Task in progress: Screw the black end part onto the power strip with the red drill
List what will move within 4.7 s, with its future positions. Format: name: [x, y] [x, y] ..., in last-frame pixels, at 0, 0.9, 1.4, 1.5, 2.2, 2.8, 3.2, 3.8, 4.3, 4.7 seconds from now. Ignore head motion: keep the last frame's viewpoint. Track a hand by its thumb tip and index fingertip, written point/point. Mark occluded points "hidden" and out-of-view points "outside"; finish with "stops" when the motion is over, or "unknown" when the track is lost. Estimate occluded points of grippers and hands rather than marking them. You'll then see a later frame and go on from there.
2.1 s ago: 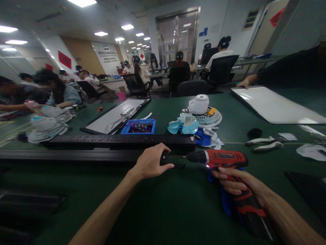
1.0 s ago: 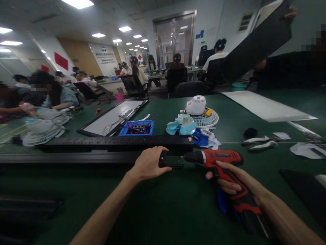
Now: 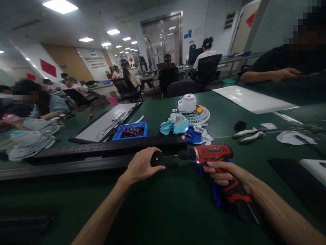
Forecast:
right hand: [206, 162]/[214, 171] [207, 163]/[215, 172] [207, 163]/[215, 172] [207, 164]/[215, 172] [210, 162]/[205, 167] [209, 163]/[200, 161] [209, 164]/[200, 162] [208, 163]/[203, 163] [208, 161]/[207, 170] [209, 163]/[215, 171]

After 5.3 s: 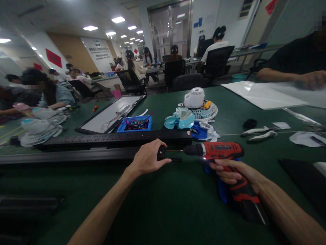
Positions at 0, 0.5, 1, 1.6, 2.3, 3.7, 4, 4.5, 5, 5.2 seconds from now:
right hand: [215, 160]/[221, 168] [214, 160]/[221, 169] [213, 160]/[221, 169] [214, 156]/[211, 167] [213, 156]/[205, 165] [213, 160]/[220, 169] stops

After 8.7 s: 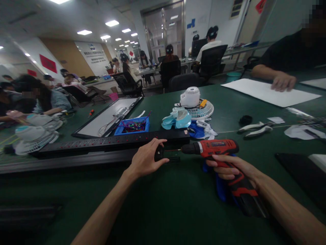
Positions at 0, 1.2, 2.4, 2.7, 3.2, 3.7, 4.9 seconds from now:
left hand: [167, 161]/[167, 143] [167, 161]/[167, 142] [167, 161]/[168, 143] [167, 161]/[167, 143] [167, 161]/[168, 142] [167, 161]/[167, 143] [167, 162]/[162, 147]
right hand: [212, 156]/[215, 167] [211, 157]/[218, 167] [210, 158]/[218, 167] [210, 158]/[218, 168] [210, 158]/[218, 168] [212, 152]/[206, 166] [212, 157]/[209, 164]

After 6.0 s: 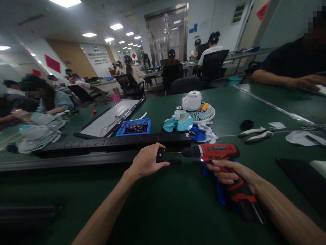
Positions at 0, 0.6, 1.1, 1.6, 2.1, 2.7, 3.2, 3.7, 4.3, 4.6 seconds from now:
right hand: [212, 160]/[218, 169] [212, 159]/[219, 169] [212, 159]/[219, 169] [213, 159]/[220, 168] [214, 159]/[220, 169] [214, 160]/[221, 168] [216, 158]/[208, 166] [215, 159]/[209, 167] [214, 159]/[206, 166] [211, 158]/[203, 160]

